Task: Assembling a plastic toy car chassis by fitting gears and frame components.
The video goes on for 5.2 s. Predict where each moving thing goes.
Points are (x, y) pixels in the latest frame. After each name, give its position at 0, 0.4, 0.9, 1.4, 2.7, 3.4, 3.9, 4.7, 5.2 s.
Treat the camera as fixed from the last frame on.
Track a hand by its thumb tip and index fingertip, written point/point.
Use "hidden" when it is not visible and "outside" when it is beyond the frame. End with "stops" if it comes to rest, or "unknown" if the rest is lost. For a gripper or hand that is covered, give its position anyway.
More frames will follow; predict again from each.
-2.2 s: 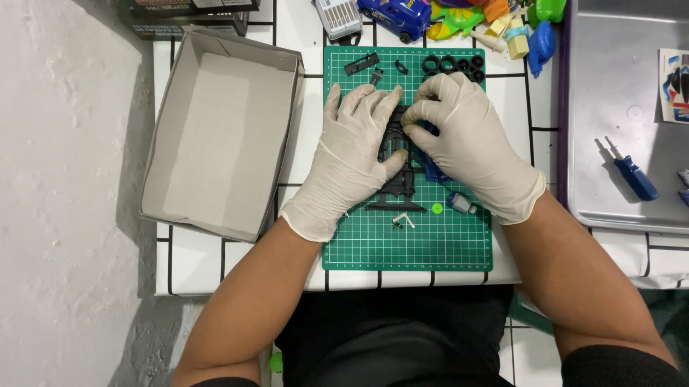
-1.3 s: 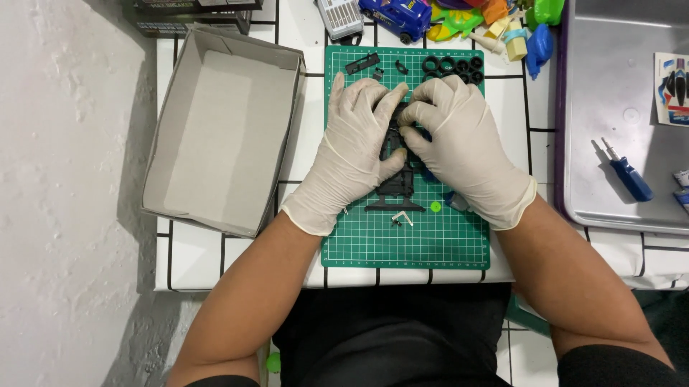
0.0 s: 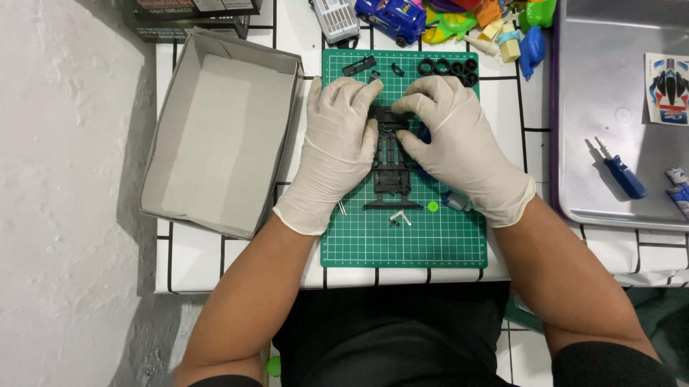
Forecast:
left hand: (374, 122)/(381, 81) (380, 121)/(380, 84) (381, 123)/(380, 85) (380, 123)/(379, 86) (363, 103)/(375, 87) (356, 99)/(368, 90) (350, 89)/(356, 83) (353, 79)/(356, 70) (353, 61)/(353, 68)
right hand: (404, 134)/(400, 113) (398, 140)/(393, 118) (400, 137)/(392, 119) (399, 136)/(393, 119) (426, 89)/(437, 86) (457, 73)/(465, 82) (471, 66)/(479, 72) (486, 59)/(490, 71) (491, 56)/(492, 70)

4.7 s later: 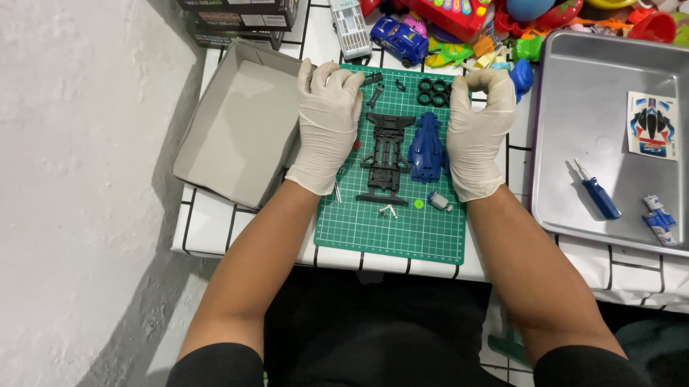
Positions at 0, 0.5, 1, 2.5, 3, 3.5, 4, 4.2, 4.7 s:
flat black plastic gear cover: (371, 78) (374, 81) (398, 94) (390, 119) stops
left hand: (357, 87)/(361, 81) (363, 76)/(363, 83) (389, 92)/(395, 84) (377, 130)/(377, 119) (375, 135)/(377, 125) (377, 135)/(376, 125) (377, 133)/(373, 125) (376, 130)/(374, 125) (383, 133)/(373, 129)
right hand: (465, 78)/(465, 87) (468, 76)/(467, 86) (403, 102)/(415, 74) (403, 126)/(401, 114) (401, 134)/(400, 122) (399, 134)/(400, 122) stops

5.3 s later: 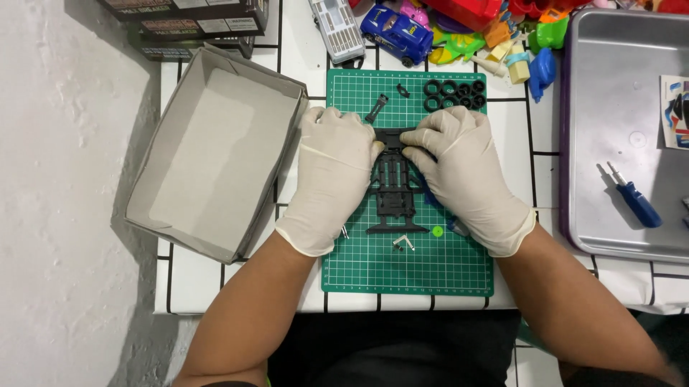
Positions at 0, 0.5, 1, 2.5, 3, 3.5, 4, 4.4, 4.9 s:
black toy car chassis: (393, 181) (392, 158) (415, 150) (420, 152) (416, 149) (415, 145) (414, 146) (420, 146) (419, 149)
flat black plastic gear cover: (391, 139) (399, 115) (425, 114) (434, 136) (427, 130) (424, 124) (422, 112) (429, 106) (424, 103)
left hand: (382, 144)/(363, 149) (386, 121)/(382, 121) (392, 126)/(389, 117) (425, 152)/(419, 116) (411, 133)/(410, 114) (418, 133)/(414, 112) (408, 126)/(408, 108) (400, 128)/(405, 100) (401, 126)/(404, 97)
right hand: (404, 150)/(407, 142) (412, 131)/(416, 120) (434, 130)/(461, 112) (439, 142)/(445, 125) (434, 139)/(439, 120) (430, 134)/(435, 120) (433, 129)/(437, 111) (441, 119)/(447, 99) (437, 115)/(442, 93)

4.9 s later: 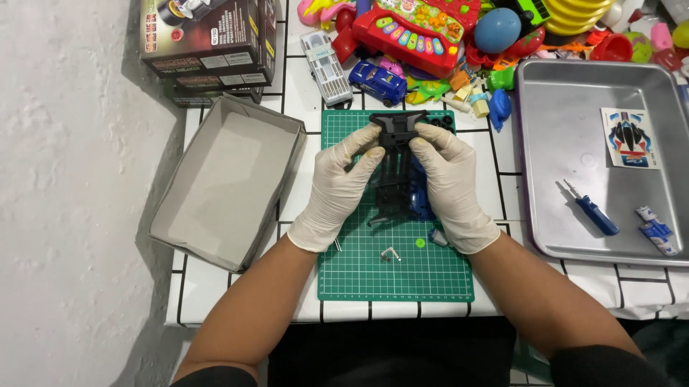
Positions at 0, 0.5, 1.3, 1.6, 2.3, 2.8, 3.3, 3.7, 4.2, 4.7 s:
black toy car chassis: (396, 167) (385, 166) (389, 172) (386, 174) (376, 188) (376, 195) stops
flat black plastic gear cover: (398, 130) (388, 127) (393, 134) (391, 135) (373, 153) (372, 162) (371, 163) (377, 164) stops
left hand: (380, 148)/(380, 125) (374, 142)/(371, 128) (389, 147)/(385, 133) (387, 147)/(381, 135) (336, 119)/(335, 115) (349, 126)/(349, 122) (351, 127)/(353, 122) (357, 132)/(362, 127) (370, 137)/(373, 130) (369, 139)/(371, 120)
right hand: (411, 140)/(415, 123) (401, 148)/(424, 105) (395, 155)/(396, 118) (396, 151)/(394, 119) (387, 163)/(378, 139) (387, 174)/(380, 153) (385, 174)/(378, 152) (386, 170)/(379, 148) (426, 127)/(429, 130) (420, 134)/(434, 155)

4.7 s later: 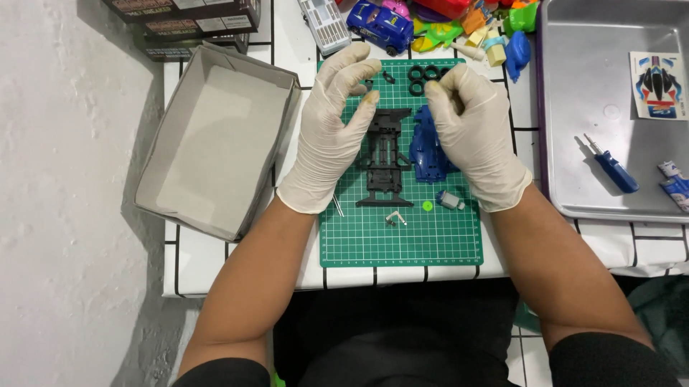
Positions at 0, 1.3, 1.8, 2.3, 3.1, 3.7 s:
small metal contact strips: (396, 217) (392, 217) (415, 173) (421, 112) (415, 130) (414, 138)
left hand: (375, 90)/(378, 66) (383, 100)/(390, 93) (388, 104)/(393, 98) (408, 129)/(408, 108) (410, 130)/(412, 123) (416, 138)/(412, 118)
right hand: (431, 84)/(447, 108) (401, 223)/(397, 211) (417, 176)/(415, 175) (426, 102)/(425, 110) (421, 137)/(421, 127) (421, 147)/(412, 140)

